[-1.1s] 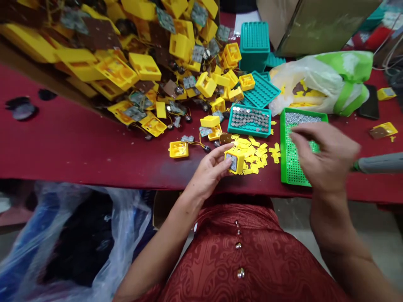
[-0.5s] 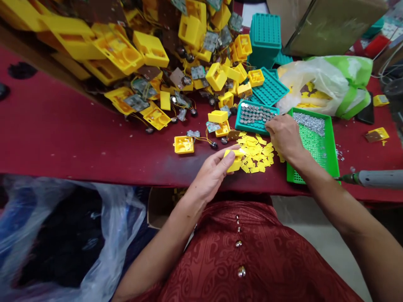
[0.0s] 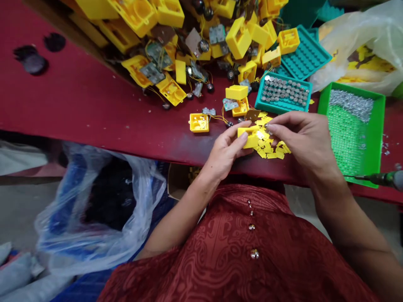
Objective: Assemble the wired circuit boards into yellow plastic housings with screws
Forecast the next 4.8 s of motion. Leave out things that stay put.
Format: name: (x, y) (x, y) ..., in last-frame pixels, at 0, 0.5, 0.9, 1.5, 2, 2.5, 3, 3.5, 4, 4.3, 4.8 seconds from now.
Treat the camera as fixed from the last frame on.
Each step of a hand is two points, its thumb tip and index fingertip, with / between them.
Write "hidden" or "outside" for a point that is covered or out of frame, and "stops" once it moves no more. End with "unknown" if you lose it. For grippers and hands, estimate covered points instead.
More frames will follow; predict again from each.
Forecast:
yellow plastic housing with circuit board: (248, 137) (247, 137) (251, 138) (254, 142) (245, 139) (251, 139) (256, 139) (264, 145) (262, 147) (266, 145) (266, 147)
left hand: (250, 132)/(251, 123) (255, 141)/(250, 126) (256, 136)/(253, 125) (259, 139)/(254, 132) (254, 132)/(246, 129) (255, 138)/(252, 126) (260, 146)/(257, 129) (271, 150)/(265, 133) (271, 146)/(264, 135) (275, 147)/(267, 134) (273, 145)/(269, 136)
right hand: (264, 126)/(264, 126) (250, 137)/(249, 140) (260, 139)/(260, 135) (296, 110)/(300, 113) (297, 112)/(293, 112) (275, 130)/(272, 133) (263, 141)/(263, 146) (260, 147)/(270, 139) (274, 148)/(270, 148) (261, 156)/(259, 154) (267, 158)/(272, 145)

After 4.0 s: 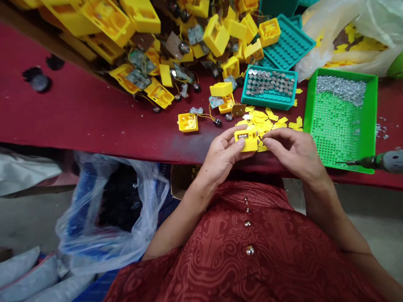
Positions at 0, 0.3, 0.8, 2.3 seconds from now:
yellow plastic housing with circuit board: (246, 140) (249, 138) (250, 139) (225, 138)
left hand: (253, 138)/(248, 128) (255, 139)/(250, 127) (254, 137)/(253, 129) (230, 135)/(228, 128)
right hand: (258, 140)/(257, 141) (243, 149)/(246, 148) (251, 150)/(256, 137) (260, 128)/(255, 131)

